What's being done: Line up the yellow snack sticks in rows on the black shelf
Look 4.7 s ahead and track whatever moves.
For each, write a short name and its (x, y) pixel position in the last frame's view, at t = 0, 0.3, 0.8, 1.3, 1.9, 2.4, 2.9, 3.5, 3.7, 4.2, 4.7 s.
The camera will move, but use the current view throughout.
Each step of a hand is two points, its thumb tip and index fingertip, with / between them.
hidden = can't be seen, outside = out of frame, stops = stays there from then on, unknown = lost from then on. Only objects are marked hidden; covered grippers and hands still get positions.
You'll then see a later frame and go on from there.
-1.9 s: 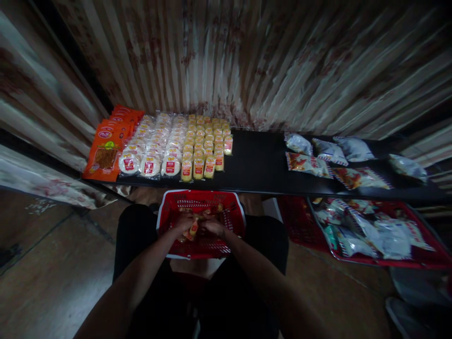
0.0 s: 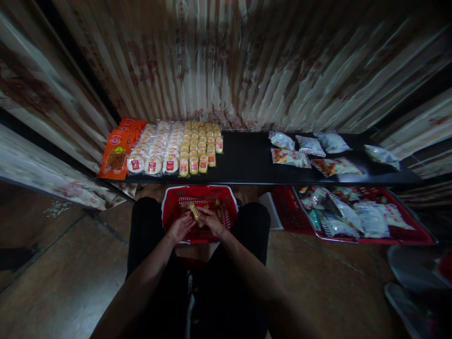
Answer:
yellow snack stick packet with red label: (194, 212) (190, 214) (187, 216) (188, 216) (197, 212) (212, 199) (228, 182) (233, 171) (231, 163) (230, 155) (228, 150)
left hand: (189, 216)/(190, 213) (191, 217)/(191, 213) (184, 214)/(188, 211) (185, 214)/(189, 214) (190, 212)/(193, 209) (205, 202)/(206, 197) (225, 184)/(225, 181) (229, 178)/(230, 174) (229, 171)/(230, 168) (231, 161)/(231, 158) (231, 158)/(231, 154)
right hand: (198, 216)/(195, 208) (195, 217)/(193, 211) (197, 215)/(193, 209) (195, 215)/(192, 212) (193, 217)/(193, 215) (214, 202)/(212, 195) (228, 187)/(228, 180) (234, 177)/(233, 172) (233, 169)/(232, 164) (231, 161)/(230, 157) (229, 156)/(228, 151)

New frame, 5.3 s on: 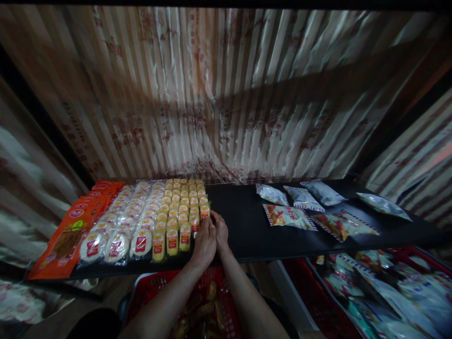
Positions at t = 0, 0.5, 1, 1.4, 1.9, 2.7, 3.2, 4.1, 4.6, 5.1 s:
right hand: (211, 221)/(208, 212) (211, 220)/(210, 210) (211, 220)/(208, 210) (211, 219)/(209, 211) (220, 206)/(212, 204) (220, 205)/(209, 201) (218, 199)/(210, 197) (215, 197)/(209, 195) (221, 197)/(215, 194) (216, 185)/(211, 184)

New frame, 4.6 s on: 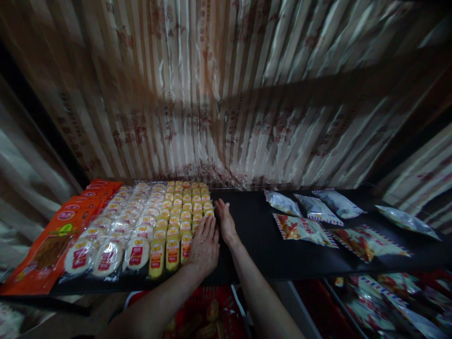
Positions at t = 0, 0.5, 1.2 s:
left hand: (221, 244)/(218, 227) (220, 242)/(216, 226) (226, 260)/(223, 242)
right hand: (228, 203)/(220, 199) (222, 190)/(216, 188) (232, 212)/(224, 208)

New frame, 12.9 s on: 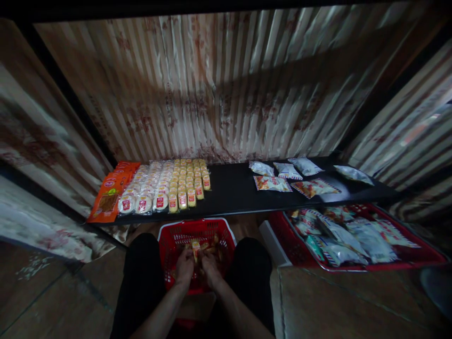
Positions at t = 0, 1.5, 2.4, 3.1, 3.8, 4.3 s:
yellow snack stick packet with red label: (196, 250) (203, 225) (212, 205) (211, 191) (212, 190) (212, 187)
left hand: (192, 256)/(194, 252) (198, 235)/(200, 227) (208, 213)/(210, 210) (207, 196)/(211, 195) (212, 198)/(217, 196) (212, 197)/(215, 195)

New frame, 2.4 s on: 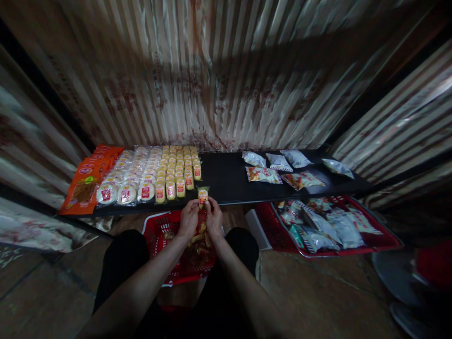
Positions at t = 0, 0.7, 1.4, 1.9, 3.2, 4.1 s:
yellow snack stick packet with red label: (203, 197) (203, 182) (203, 181) (203, 178) (202, 175) (200, 175)
left hand: (199, 205)/(201, 202) (199, 188)/(203, 186) (203, 189)/(208, 188) (203, 188)/(207, 186) (202, 185)/(207, 183) (201, 183)/(205, 182)
right hand: (208, 202)/(206, 198) (207, 186)/(206, 183) (207, 185)/(207, 181) (206, 183)/(206, 178) (205, 179)/(204, 176) (204, 179)/(203, 176)

